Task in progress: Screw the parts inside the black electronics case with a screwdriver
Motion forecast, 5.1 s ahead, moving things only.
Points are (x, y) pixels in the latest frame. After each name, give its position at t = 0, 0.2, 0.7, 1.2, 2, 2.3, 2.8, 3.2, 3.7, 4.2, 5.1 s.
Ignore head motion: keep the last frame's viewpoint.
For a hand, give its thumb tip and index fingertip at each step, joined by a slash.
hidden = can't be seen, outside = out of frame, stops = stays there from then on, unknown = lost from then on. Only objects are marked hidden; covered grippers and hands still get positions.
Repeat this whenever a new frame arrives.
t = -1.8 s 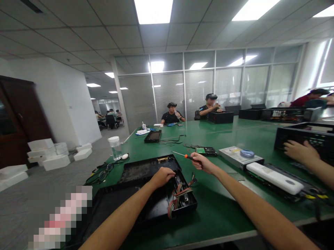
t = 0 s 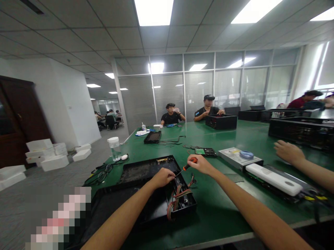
orange-handled screwdriver: (185, 168) (184, 169) (183, 169) (178, 168) (173, 167) (192, 160) (200, 154) (184, 210) (200, 227) (182, 165) (188, 167)
black case with colored wires: (142, 203) (142, 203) (142, 203) (142, 203) (142, 203) (142, 203) (142, 203) (139, 205) (146, 210) (143, 196) (138, 175)
black case cover with small circuit board: (150, 169) (150, 169) (150, 169) (150, 169) (150, 169) (150, 169) (150, 169) (150, 169) (150, 168) (142, 183) (143, 202)
left hand: (174, 178)/(176, 179) (174, 178)/(176, 179) (174, 178)/(176, 179) (173, 179)/(176, 180) (172, 180)/(174, 181) (173, 181)/(176, 181) (158, 186)/(158, 186) (150, 177)/(151, 174) (151, 179)/(152, 178) (140, 206)/(139, 207) (153, 180)/(151, 181)
right hand: (189, 164)/(189, 164) (188, 164)/(188, 165) (187, 165)/(187, 166) (178, 161)/(182, 162) (171, 157)/(176, 156) (200, 152)/(198, 156) (194, 156)/(197, 156) (189, 208)/(184, 206) (209, 226)/(201, 226) (178, 179)/(174, 177) (189, 170)/(191, 171)

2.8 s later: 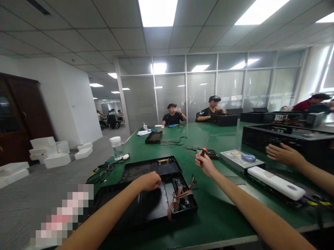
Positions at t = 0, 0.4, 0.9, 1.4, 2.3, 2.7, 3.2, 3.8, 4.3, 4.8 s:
orange-handled screwdriver: (202, 156) (186, 210) (202, 228) (184, 166) (190, 168) stops
black case with colored wires: (144, 202) (142, 204) (148, 209) (145, 195) (141, 174) stops
black case cover with small circuit board: (151, 169) (152, 169) (152, 168) (145, 182) (145, 202) (142, 207) stops
left hand: (160, 186)/(160, 187) (152, 177)/(154, 174) (153, 179)/(155, 178) (144, 205)/(142, 206) (155, 180)/(153, 181) (170, 188)/(172, 185) (173, 189)/(174, 191) (172, 185)/(177, 186) (177, 186)/(180, 187) (180, 188)/(179, 187)
right hand: (197, 158)/(199, 157) (192, 209)/(186, 207) (211, 227)/(203, 227) (180, 180)/(176, 178) (191, 171)/(192, 173) (192, 171)/(193, 172) (190, 171)/(190, 173) stops

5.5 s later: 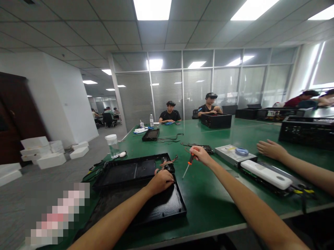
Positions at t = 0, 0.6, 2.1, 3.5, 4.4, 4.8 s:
orange-handled screwdriver: (189, 163) (181, 167) (173, 166) (188, 231) (194, 170) (195, 156)
black case with colored wires: (135, 172) (135, 172) (135, 172) (136, 171) (133, 186) (137, 199)
black case cover with small circuit board: (138, 202) (138, 202) (138, 202) (139, 209) (145, 177) (146, 166)
left hand: (174, 183)/(175, 184) (173, 183)/(174, 179) (173, 183)/(174, 178) (143, 179)/(140, 177) (144, 204)/(144, 201) (145, 228)/(146, 221)
right hand: (189, 150)/(190, 154) (184, 158)/(186, 161) (169, 158)/(175, 156) (193, 228)/(187, 222) unknown

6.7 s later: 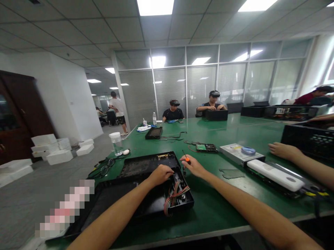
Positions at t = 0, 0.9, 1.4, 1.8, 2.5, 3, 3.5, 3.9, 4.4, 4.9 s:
orange-handled screwdriver: (187, 159) (185, 152) (186, 162) (182, 166) (174, 164) (174, 163) (176, 164) (190, 141) (195, 228) (192, 211)
left hand: (172, 174)/(174, 175) (172, 176)/(174, 176) (172, 176)/(174, 176) (172, 176)/(174, 176) (172, 176)/(174, 177) (171, 176)/(173, 177) (171, 176)/(173, 176) (158, 182)/(158, 182) (151, 172)/(148, 171) (146, 171)/(150, 168)
right hand: (183, 163)/(181, 162) (190, 161)/(190, 155) (191, 154)/(191, 159) (188, 159)/(189, 163) (174, 159)/(173, 155) (172, 156)/(176, 154) (177, 160)/(179, 159) (192, 154)/(190, 150) (197, 223)/(191, 219) (193, 211)/(191, 212)

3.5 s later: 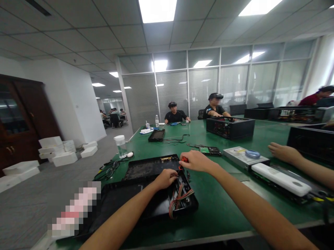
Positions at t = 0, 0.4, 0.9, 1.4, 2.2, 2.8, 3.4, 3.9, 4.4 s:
orange-handled screwdriver: (181, 167) (194, 144) (200, 229) (197, 212) (195, 170) (190, 171) (190, 172) (190, 171) hidden
black case with colored wires: (145, 201) (145, 201) (145, 202) (145, 202) (145, 170) stops
black case cover with small circuit board: (153, 167) (153, 167) (154, 167) (154, 163) (146, 198) (143, 198) stops
left hand: (175, 179)/(178, 178) (163, 184)/(164, 184) (156, 174)/(153, 173) (152, 173)/(155, 170) (143, 222)/(146, 219) (176, 184)/(178, 182) (175, 182)/(176, 184) (177, 180)/(175, 181) (176, 180)/(178, 182)
right hand: (182, 163)/(184, 162) (196, 157)/(194, 153) (202, 224)/(196, 220) (199, 212)/(196, 214) (199, 171)/(195, 170) (188, 173)/(186, 173) stops

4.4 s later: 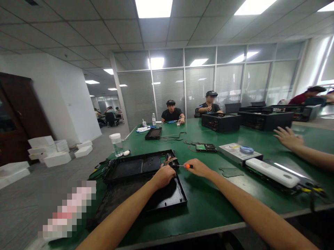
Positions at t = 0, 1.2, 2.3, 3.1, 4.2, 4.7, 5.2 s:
orange-handled screwdriver: hidden (185, 169) (185, 168) (182, 164) (183, 162) (185, 166) (184, 168)
left hand: (174, 176)/(175, 178) (171, 179)/(173, 176) (174, 176)/(173, 177) (171, 178)/(173, 177) (172, 179)/(175, 175) (174, 180)/(175, 180) (178, 184)/(177, 183)

